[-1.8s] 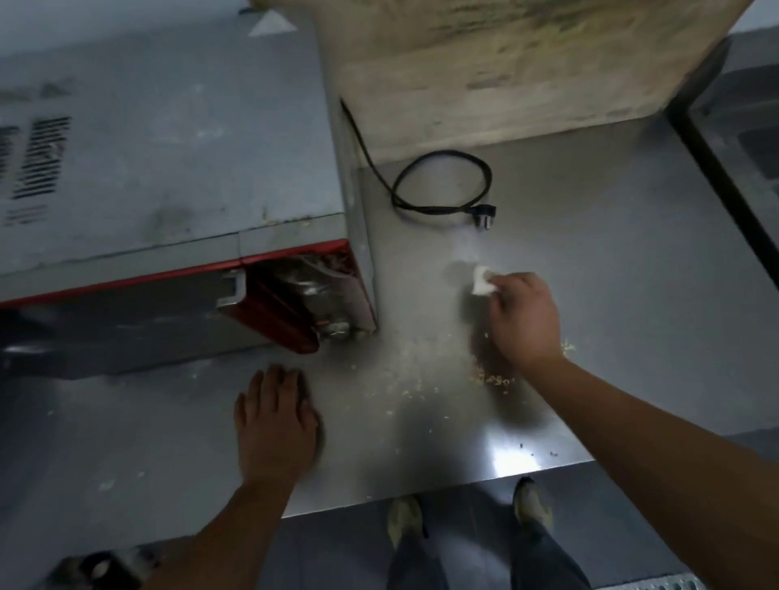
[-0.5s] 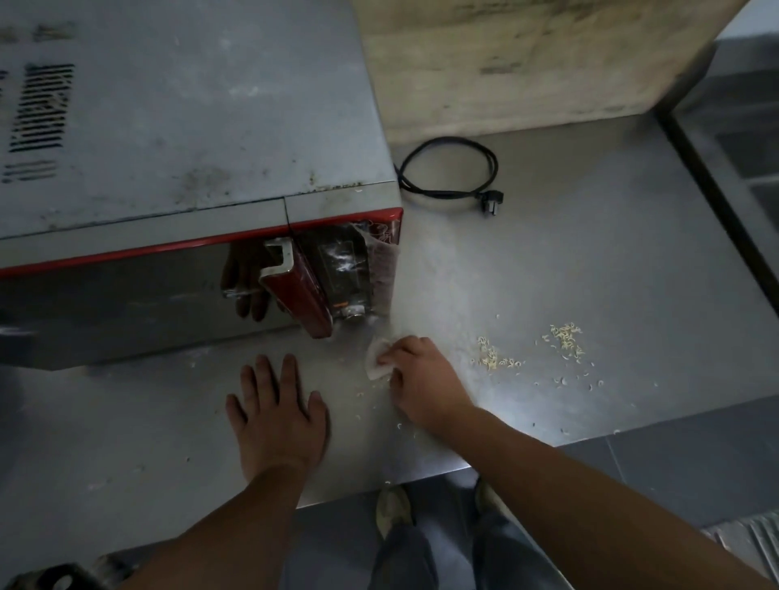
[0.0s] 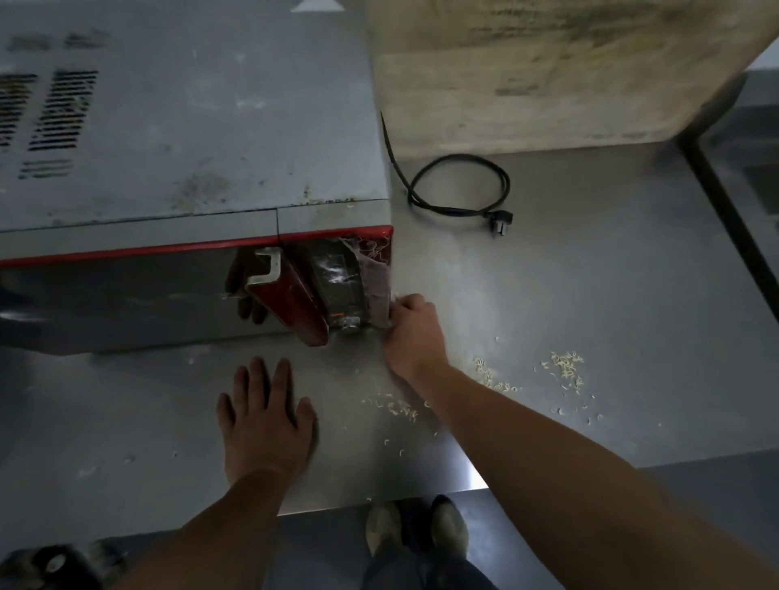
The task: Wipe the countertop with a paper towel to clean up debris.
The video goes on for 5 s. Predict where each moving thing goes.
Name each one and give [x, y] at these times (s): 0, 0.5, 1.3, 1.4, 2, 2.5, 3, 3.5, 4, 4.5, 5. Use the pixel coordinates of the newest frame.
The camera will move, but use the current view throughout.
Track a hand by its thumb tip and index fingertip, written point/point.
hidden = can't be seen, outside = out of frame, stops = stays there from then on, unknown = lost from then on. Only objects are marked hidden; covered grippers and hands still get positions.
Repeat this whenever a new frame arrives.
white paper towel: [379, 380] [387, 389] [487, 369] [468, 373] [550, 384] [531, 304] [423, 371] [505, 338] [413, 370] [183, 408] outside
left hand: [301, 400]/[277, 363] [300, 400]/[277, 365] [299, 403]/[277, 365] [299, 404]/[278, 366] [298, 403]/[278, 365] [301, 403]/[279, 363] [301, 403]/[279, 362] [300, 400]/[279, 360] [294, 399]/[284, 364] outside outside
right hand: [391, 324]/[387, 307] [401, 388]/[390, 381] [497, 395]/[489, 376] [483, 394]/[477, 376] [550, 417]/[556, 401] [534, 323]/[536, 315] [435, 390]/[430, 372] [514, 367]/[514, 350] [421, 382]/[423, 373] [200, 422]/[196, 401] [14, 426]/[19, 408]

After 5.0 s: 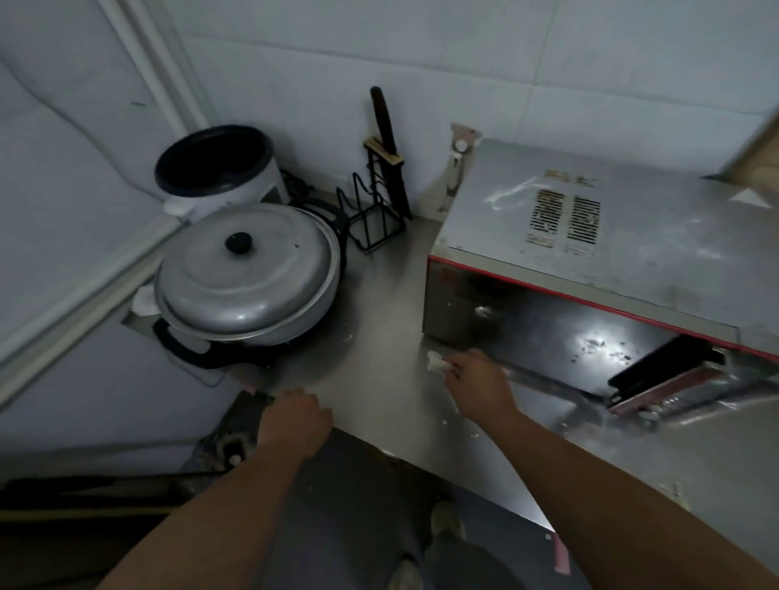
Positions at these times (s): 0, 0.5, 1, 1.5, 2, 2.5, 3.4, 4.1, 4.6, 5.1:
white paper towel: [437, 362] [388, 327] [369, 272] [331, 344] [370, 274] [386, 279] [420, 285] [374, 274] [378, 292] [414, 306]
left hand: [328, 408]/[313, 414] [328, 381]/[318, 385] [321, 366]/[313, 347] [320, 379]/[314, 353] [330, 378]/[327, 347] [348, 335]/[349, 319] [346, 338]/[352, 315] [345, 327]/[350, 316] stops
right hand: [450, 371]/[443, 361] [395, 334]/[390, 330] [378, 277]/[379, 269] [337, 353]/[335, 350] [379, 286]/[377, 275] [371, 291]/[393, 277] [391, 284]/[429, 292] [360, 288]/[375, 275] [375, 304]/[375, 295] [383, 315]/[418, 312]

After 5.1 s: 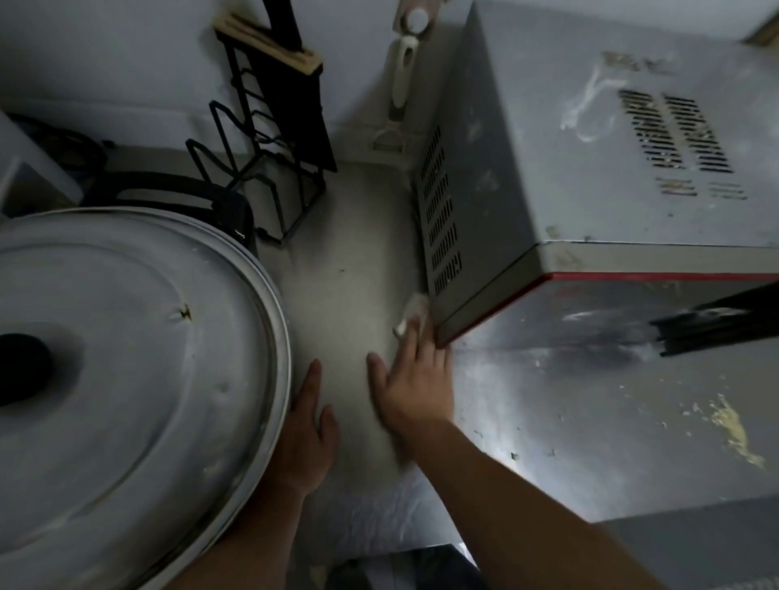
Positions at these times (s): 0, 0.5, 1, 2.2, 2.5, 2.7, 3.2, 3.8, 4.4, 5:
white paper towel: [414, 315] [416, 387] [472, 415] [381, 472] [221, 545] [248, 531] [453, 416] [513, 405] [507, 361] [436, 368]
left hand: [325, 403]/[311, 367] [327, 412]/[314, 369] [322, 408]/[306, 359] outside outside outside [287, 580]/[277, 526] [405, 435]/[385, 386] [407, 429]/[384, 382] [404, 428]/[384, 380]
right hand: [377, 348]/[416, 318] [426, 422]/[423, 394] [489, 458]/[473, 421] [409, 503]/[393, 474] [259, 569]/[228, 546] [298, 552]/[264, 537] [471, 438]/[462, 411] [527, 432]/[519, 408] [520, 384]/[515, 360] [449, 386]/[443, 370]

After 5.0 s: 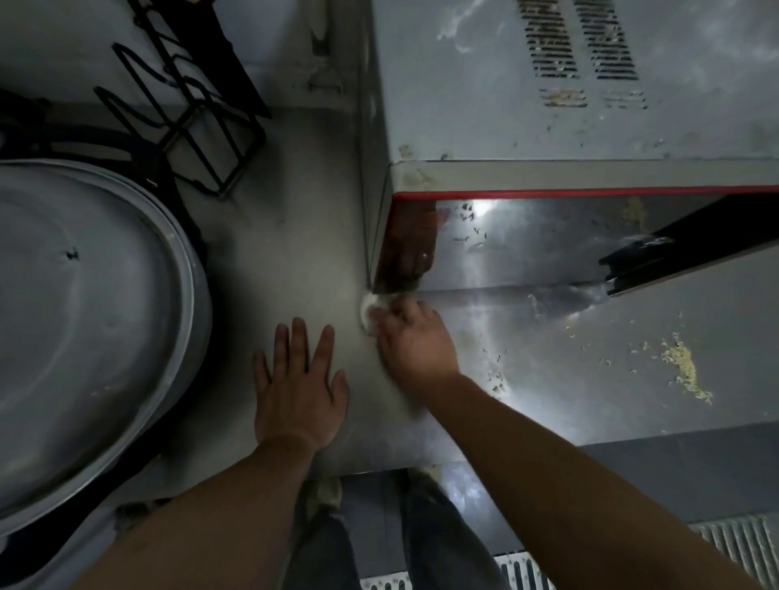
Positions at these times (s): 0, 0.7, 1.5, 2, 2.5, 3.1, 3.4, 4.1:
white paper towel: [374, 313] [403, 402] [497, 359] [506, 314] [615, 306] [540, 299] [542, 299] [667, 295]
left hand: [339, 369]/[322, 325] [339, 374]/[324, 328] [384, 359]/[374, 324] [484, 352]/[467, 315] [487, 354]/[472, 306] stops
right hand: [386, 329]/[381, 314] [400, 437]/[399, 414] [494, 392]/[495, 369] [507, 340]/[506, 324] [614, 326]/[611, 315] [531, 330]/[537, 301] [519, 348]/[520, 310] [646, 315]/[638, 301]

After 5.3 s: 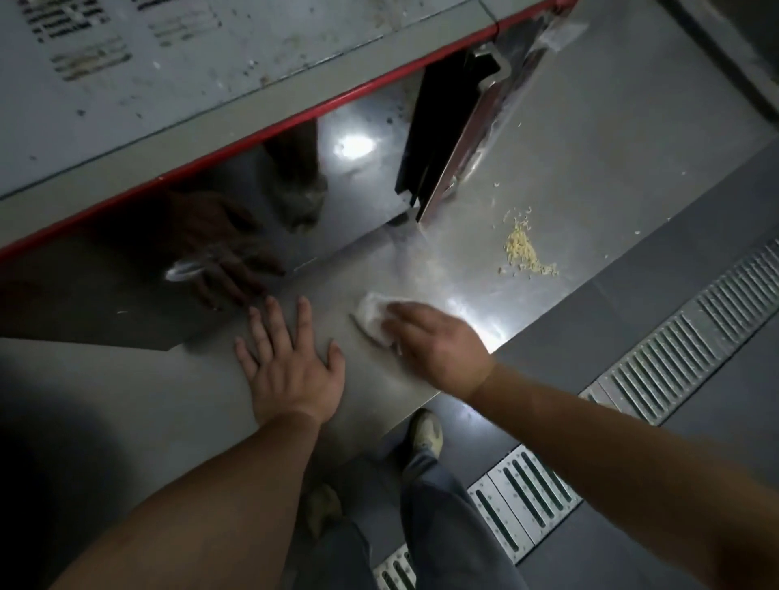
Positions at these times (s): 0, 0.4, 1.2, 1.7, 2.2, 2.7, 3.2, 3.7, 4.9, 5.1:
white paper towel: [379, 317] [462, 261] [478, 281] [432, 316] [446, 212] [498, 213] [437, 220] [390, 263] [592, 89] [542, 101]
left hand: [331, 345]/[295, 300] [330, 345]/[295, 301] [327, 343]/[295, 303] [327, 346]/[295, 309] [326, 345]/[293, 311] [323, 344]/[294, 307] [325, 345]/[298, 307] [323, 348]/[296, 306] [485, 239]/[451, 211] [475, 241]/[450, 214]
right hand: [400, 335]/[391, 316] [467, 281]/[468, 270] [483, 313]/[479, 296] [452, 340]/[441, 325] [461, 230]/[450, 216] [501, 228]/[502, 217] [437, 231]/[444, 233] [396, 295]/[396, 278] [601, 59]/[593, 95] [540, 99]/[540, 112]

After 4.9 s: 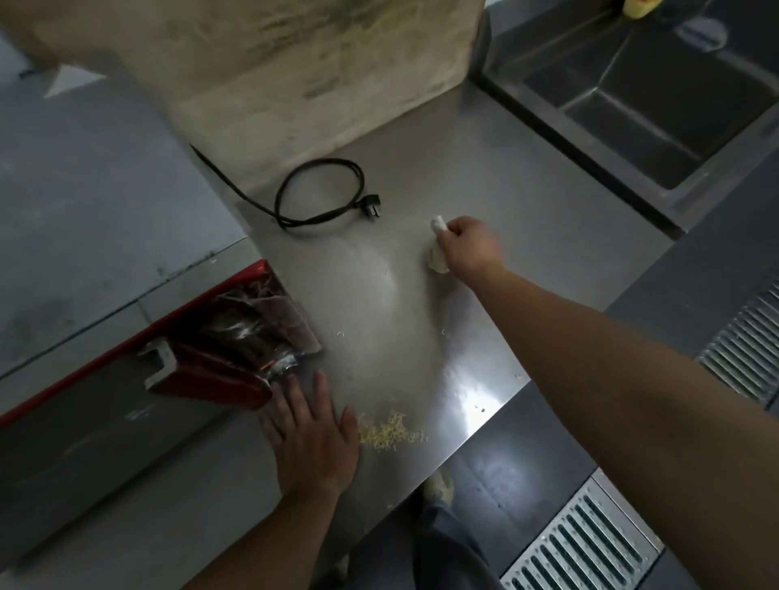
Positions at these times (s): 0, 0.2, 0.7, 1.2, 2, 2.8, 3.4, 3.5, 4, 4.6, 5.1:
white paper towel: [438, 243] [402, 251] [371, 298] [354, 375] [380, 380] [420, 375] [567, 294] [543, 327] [421, 401] [446, 401] [557, 515]
left hand: [343, 408]/[314, 375] [335, 410]/[314, 377] [334, 413]/[317, 381] [333, 418]/[316, 382] [336, 416]/[317, 381] [335, 418]/[317, 383] [333, 415]/[315, 381] [332, 415]/[314, 380] [334, 419]/[317, 380] [320, 423]/[328, 395] [423, 421]/[393, 414]
right hand: [438, 218]/[442, 247] [398, 251]/[405, 260] [389, 304]/[373, 288] [381, 375]/[356, 371] [403, 389]/[385, 382] [441, 389]/[427, 373] [584, 314]/[575, 303] [558, 351]/[552, 334] [423, 416]/[420, 400] [436, 373]/[449, 410] [535, 475]/[567, 536]

